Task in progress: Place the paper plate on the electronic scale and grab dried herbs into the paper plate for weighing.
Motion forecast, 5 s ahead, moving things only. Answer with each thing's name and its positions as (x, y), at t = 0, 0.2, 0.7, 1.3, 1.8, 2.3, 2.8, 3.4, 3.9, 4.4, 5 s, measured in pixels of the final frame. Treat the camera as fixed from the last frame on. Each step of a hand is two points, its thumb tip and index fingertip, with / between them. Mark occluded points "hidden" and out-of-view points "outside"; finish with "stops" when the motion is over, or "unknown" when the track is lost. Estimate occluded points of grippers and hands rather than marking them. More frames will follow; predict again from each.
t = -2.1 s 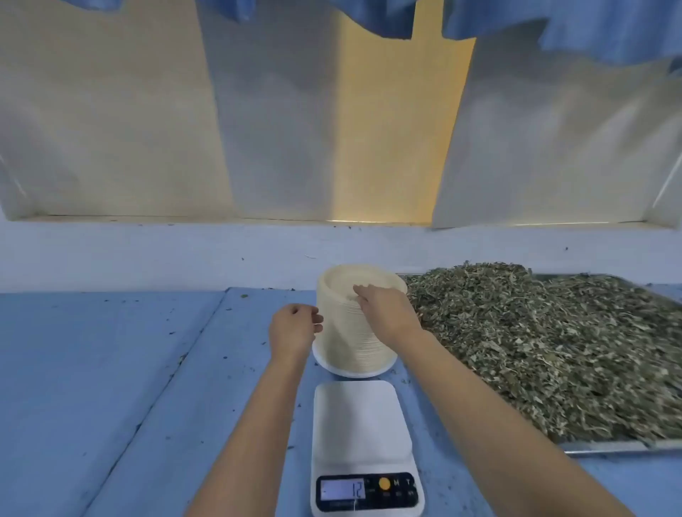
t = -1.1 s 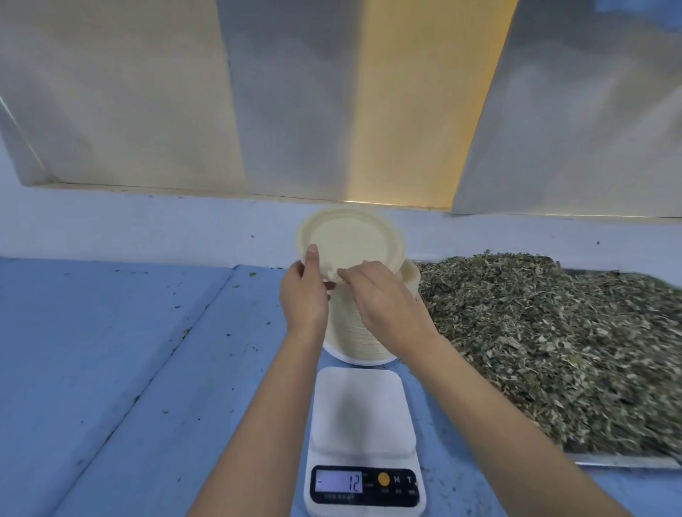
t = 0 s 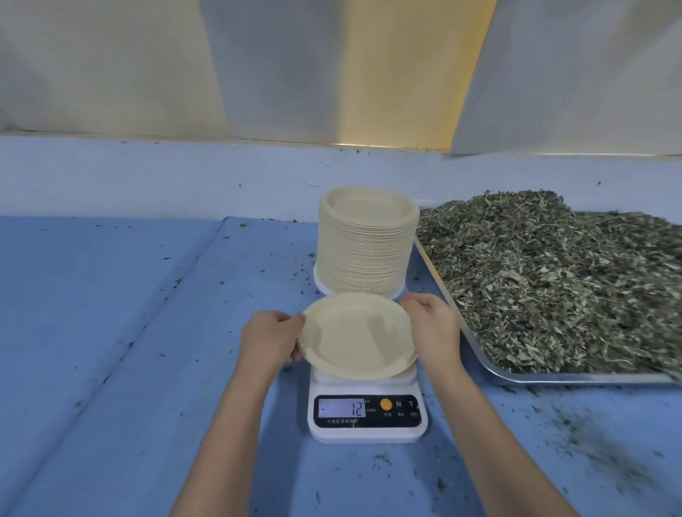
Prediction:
handful of dried herbs: hidden hidden hidden hidden (513, 285) (494, 263) (369, 313) (358, 336) stops
left hand: (298, 319)/(292, 339) (301, 315)/(290, 337) (372, 258)/(384, 256) (457, 281)/(463, 275) (462, 272)/(462, 273) (420, 250)/(448, 252) (301, 262)/(327, 260) (292, 263)/(324, 259) (301, 263)/(333, 260) (300, 263)/(332, 260) (399, 247)/(435, 251)
right hand: (406, 298)/(402, 295) (408, 297)/(402, 297) (466, 288)/(467, 260) (504, 318)/(483, 300) (499, 278)/(504, 260) (477, 252)/(484, 229) (355, 303)/(349, 280) (379, 265)/(358, 266) (374, 270)/(355, 271) (374, 281)/(358, 266) (475, 300)/(462, 281)

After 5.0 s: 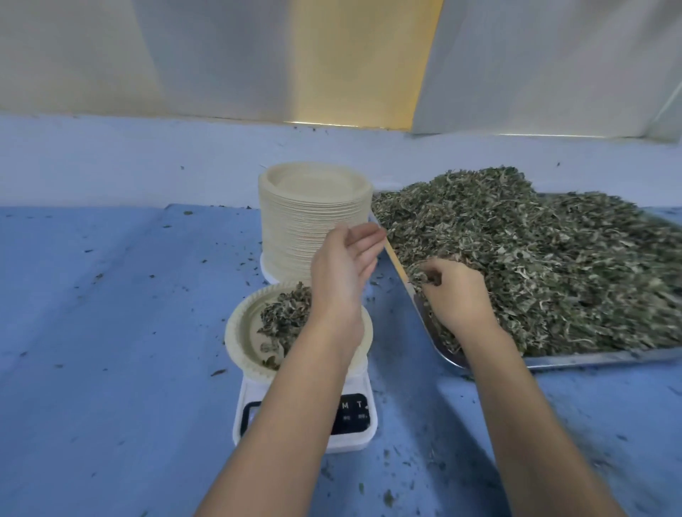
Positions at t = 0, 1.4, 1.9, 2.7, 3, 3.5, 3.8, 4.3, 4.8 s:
small clump of dried herbs: hidden (358, 253) (304, 258) (277, 255) (275, 255) (278, 261) (274, 260) (277, 260) (290, 259)
left hand: (342, 223)/(383, 227) (338, 207)/(362, 220) (289, 239)/(305, 229) (264, 238)/(280, 227) (262, 238)/(277, 225) (270, 244)/(275, 228) (264, 243)/(270, 228) (267, 242)/(280, 229) (289, 239)/(307, 229)
right hand: (434, 284)/(421, 264) (353, 242)/(350, 232) (293, 254)/(293, 230) (319, 267)/(312, 282) (318, 269)/(308, 285) (324, 243)/(306, 249) (310, 260)/(301, 253) (297, 250)/(295, 241) (287, 258)/(288, 244)

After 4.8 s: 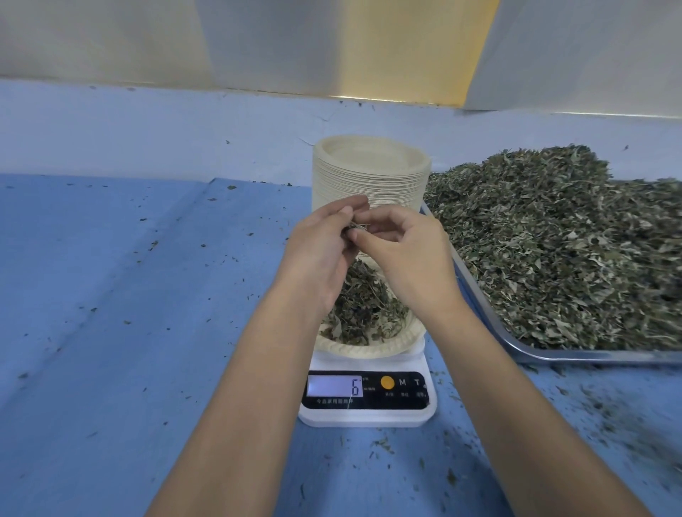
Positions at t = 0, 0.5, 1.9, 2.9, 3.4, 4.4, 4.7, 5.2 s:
beige paper plate: (363, 308) (363, 308) (363, 308) (360, 302) (271, 247) (231, 198) (230, 194) (240, 185)
handful of dried herbs: (358, 304) (358, 304) (358, 304) (356, 296) (270, 240) (233, 194) (230, 191) (240, 183)
left hand: (350, 211)/(370, 200) (364, 222)/(370, 207) (350, 210)/(374, 204) (289, 267)/(291, 262) (227, 231)/(238, 225) (212, 225)/(210, 223) (225, 217)/(217, 215) (226, 215)/(230, 204)
right hand: (349, 230)/(351, 215) (365, 225)/(369, 215) (439, 221)/(433, 214) (411, 258)/(392, 245) (339, 216)/(317, 200) (262, 218)/(264, 217) (260, 209)/(266, 215) (253, 201)/(253, 205)

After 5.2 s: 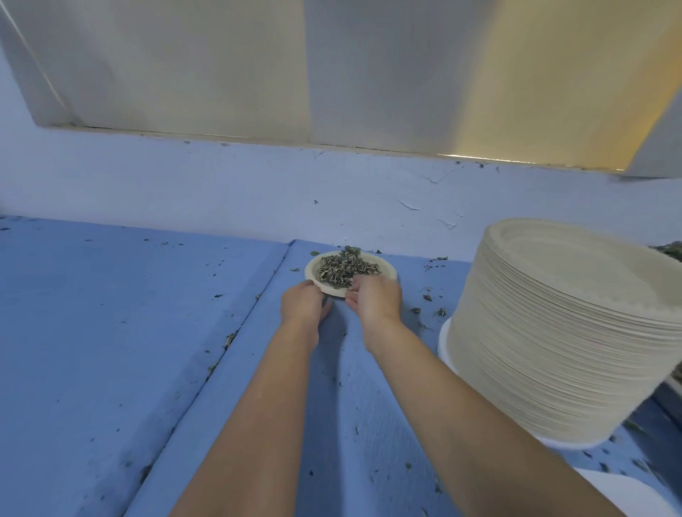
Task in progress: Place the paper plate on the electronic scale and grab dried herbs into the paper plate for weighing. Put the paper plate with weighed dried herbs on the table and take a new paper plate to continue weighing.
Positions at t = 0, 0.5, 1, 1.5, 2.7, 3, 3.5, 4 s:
beige paper plate: (351, 274) (358, 261) stops
beige paper plate: (591, 268) (591, 268) (591, 268) (591, 268) (618, 222) (681, 240) outside outside
handful of dried herbs: (347, 268) (357, 254) stops
left hand: (316, 300)/(326, 288) (339, 289)/(339, 276) (351, 287)/(368, 270) (458, 272)/(487, 244) (515, 279)/(540, 270) (547, 260)/(593, 325) (568, 376)/(552, 446) (493, 463)/(483, 471)
right hand: (356, 287)/(350, 288) (353, 284)/(352, 280) (353, 282)/(339, 281) (566, 228)/(534, 212) (638, 279)/(590, 243) (647, 334)/(626, 279) outside outside

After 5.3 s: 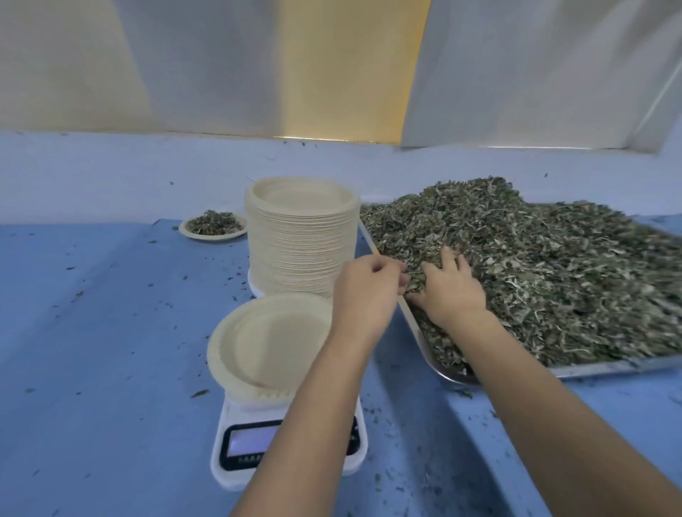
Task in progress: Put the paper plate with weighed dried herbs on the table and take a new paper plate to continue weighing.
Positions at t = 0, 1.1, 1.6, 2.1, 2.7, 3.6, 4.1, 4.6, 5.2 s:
handful of dried herbs: hidden (428, 272) (437, 250) (301, 246) (283, 318) (283, 336) stops
left hand: (391, 266)/(414, 269) (397, 264)/(402, 267) (397, 239)/(421, 233) (276, 239)/(296, 221) (252, 248)/(271, 254) (236, 290)/(251, 252) (237, 281)/(249, 244) (244, 278)/(258, 239) (273, 264)/(291, 249)
right hand: (408, 291)/(425, 265) (445, 248)/(443, 243) (445, 239)/(445, 228) (310, 232)/(303, 219) (272, 273)/(273, 291) (278, 272)/(286, 288) (314, 270)/(292, 256) (294, 273)/(277, 262) (304, 270)/(282, 262)

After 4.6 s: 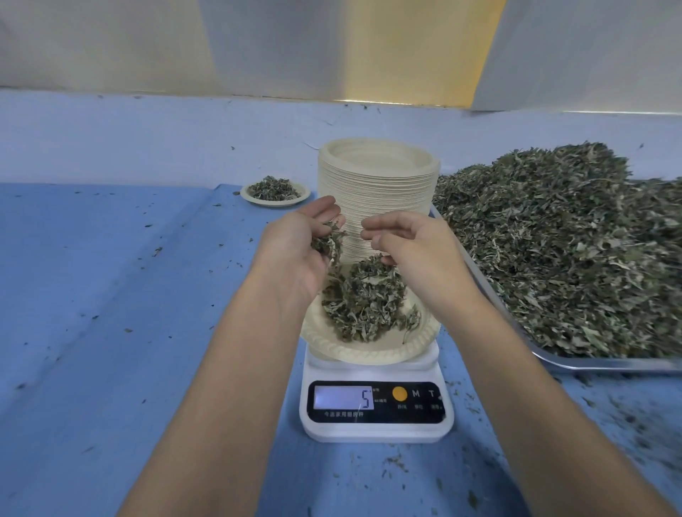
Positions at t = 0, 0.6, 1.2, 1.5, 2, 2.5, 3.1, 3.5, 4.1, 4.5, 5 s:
small clump of dried herbs: hidden hidden hidden hidden hidden hidden (516, 254) (456, 214) (339, 209) (325, 202) (332, 206)
left hand: (323, 239)/(336, 200) (356, 225)/(375, 211) (340, 201)/(361, 189) (348, 203)/(370, 191) (470, 218)/(498, 208) (498, 260)/(516, 245) (488, 247)/(513, 242) (443, 201)/(462, 194) (330, 211)/(335, 191) (319, 206)/(324, 187) (326, 209)/(330, 190)
right hand: (374, 236)/(360, 223) (385, 234)/(363, 224) (388, 234)/(369, 223) (393, 232)/(377, 219) (511, 270)/(498, 264) (513, 287)/(509, 291) (526, 241)/(526, 232) (454, 209)/(457, 194) (375, 227)/(372, 212) (358, 268)/(352, 256) (377, 244)/(364, 222)

